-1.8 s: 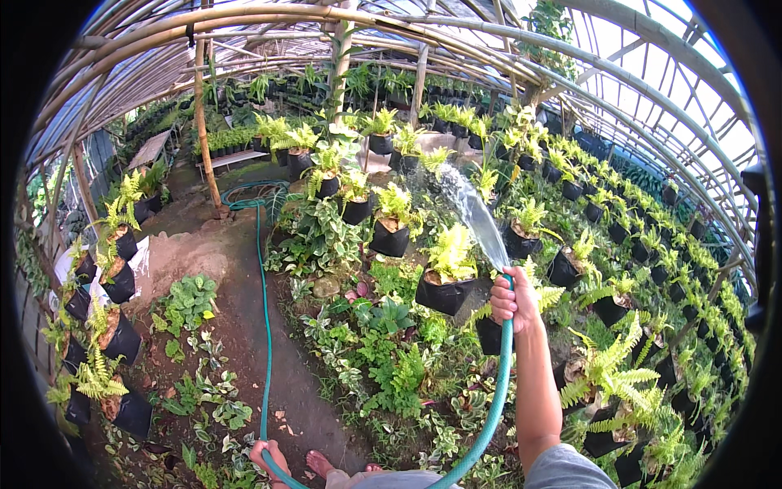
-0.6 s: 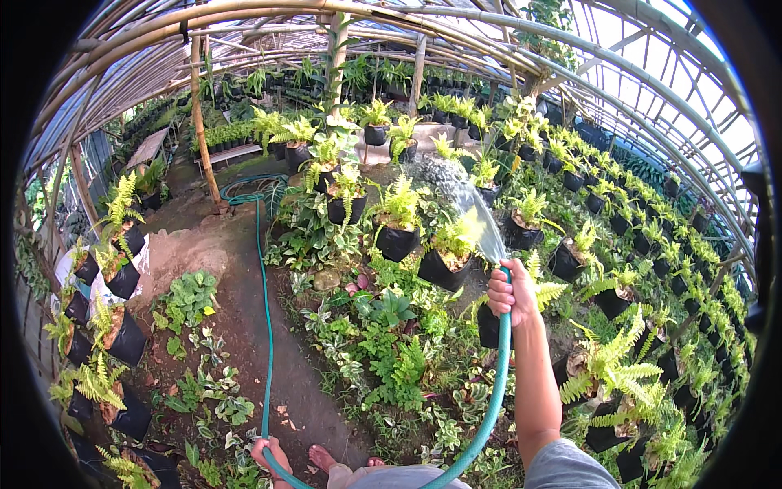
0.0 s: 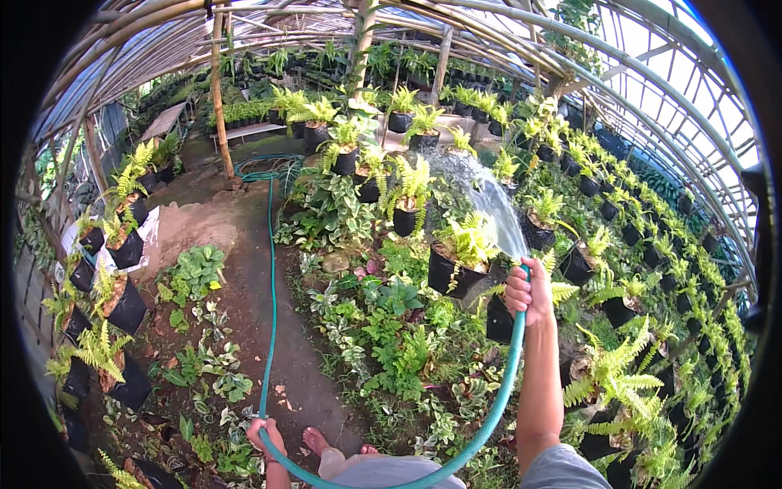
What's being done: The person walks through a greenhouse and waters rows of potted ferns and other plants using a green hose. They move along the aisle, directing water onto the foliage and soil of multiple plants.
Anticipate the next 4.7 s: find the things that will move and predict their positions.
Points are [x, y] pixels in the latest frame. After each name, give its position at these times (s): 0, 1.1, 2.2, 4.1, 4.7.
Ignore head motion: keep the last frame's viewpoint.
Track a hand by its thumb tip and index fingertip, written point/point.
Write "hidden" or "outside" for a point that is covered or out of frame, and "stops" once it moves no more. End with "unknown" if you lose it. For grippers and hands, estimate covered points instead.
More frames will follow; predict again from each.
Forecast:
green garden hose: [491, 423] [491, 434] [480, 438] [500, 451] outside
left hand: [269, 420]/[265, 431] [272, 419]/[266, 429] [269, 420]/[263, 430] [276, 428]/[269, 439] [286, 475]/[282, 486]
right hand: [525, 257]/[528, 278] [549, 271]/[547, 291] unknown

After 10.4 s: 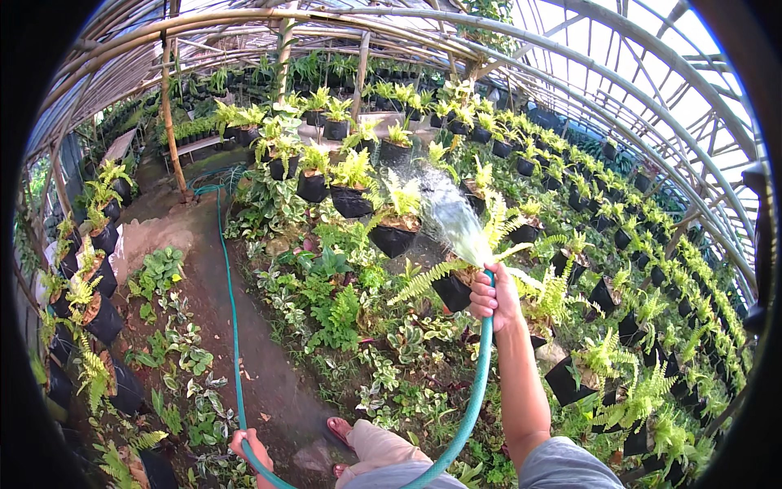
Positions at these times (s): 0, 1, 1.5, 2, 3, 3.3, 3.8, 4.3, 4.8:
green garden hose: [467, 425] [578, 458] [587, 463] [570, 459] [542, 466] [543, 466] stops
left hand: [251, 432]/[248, 442] outside outside outside outside outside outside stops
right hand: [490, 263]/[493, 282] [590, 313]/[594, 333] [607, 323]/[610, 342] [598, 321]/[602, 339] [573, 322]/[577, 341] stops

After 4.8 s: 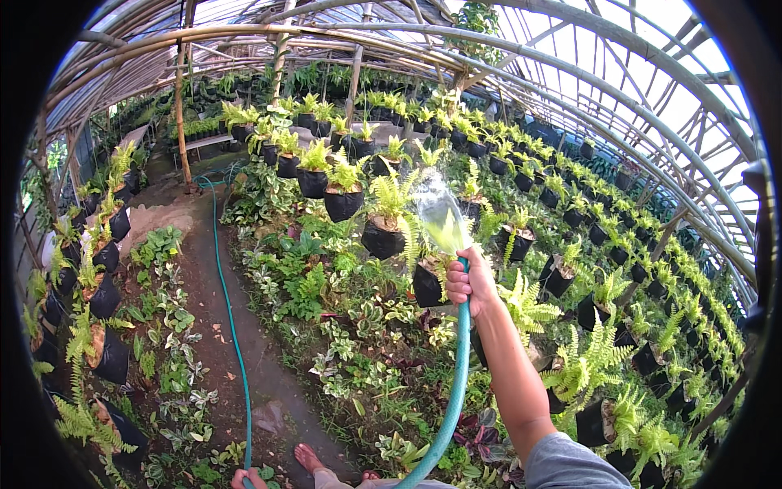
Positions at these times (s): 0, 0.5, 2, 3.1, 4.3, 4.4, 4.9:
green garden hose: [451, 419] [452, 418] [498, 430] [489, 434] [497, 427] stops
right hand: [460, 250]/[466, 268] [461, 249]/[468, 267] [521, 274]/[524, 293] unknown

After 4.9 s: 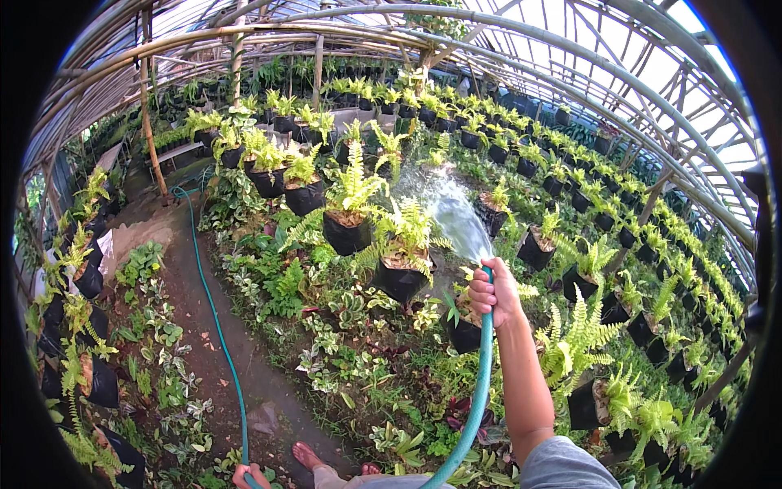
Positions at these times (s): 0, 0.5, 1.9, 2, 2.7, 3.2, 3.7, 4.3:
green garden hose: [474, 419] [477, 425] [455, 439] [447, 449] [447, 455] [461, 466] [480, 460] [453, 462]
left hand: [252, 467]/[245, 478] [254, 471]/[247, 483] [226, 463]/[219, 471] [226, 463]/[219, 471] [220, 461]/[222, 471] [227, 457]/[220, 463] stops

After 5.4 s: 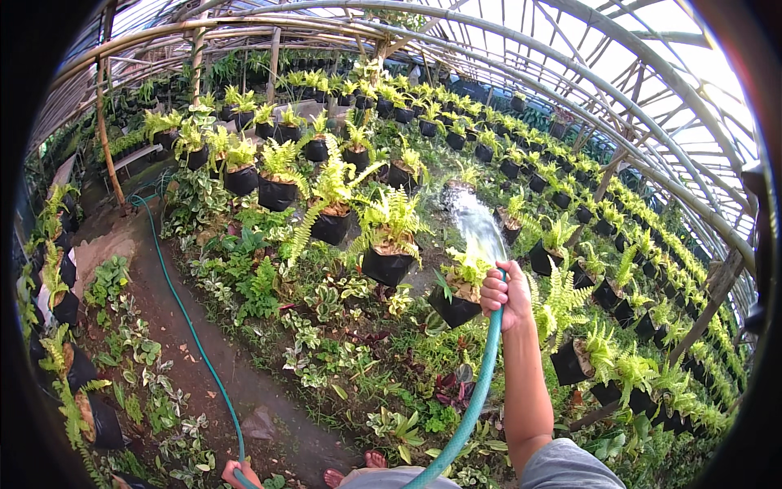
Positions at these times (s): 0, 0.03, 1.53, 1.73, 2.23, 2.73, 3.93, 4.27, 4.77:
green garden hose: [470, 418] [471, 418] [469, 421] [469, 422] [469, 423] [486, 433] [503, 441] stops
left hand: [243, 465]/[235, 472] [243, 466]/[236, 472] [242, 466]/[236, 475] [242, 467]/[236, 475] [244, 469]/[238, 477] [247, 466]/[242, 472] [257, 451]/[247, 458] stops
right hand: [500, 261]/[505, 277] [501, 261]/[505, 277] [503, 264]/[506, 280] [503, 265]/[505, 281] [501, 264]/[503, 280] [521, 269]/[524, 287] [557, 297]/[558, 313] stops

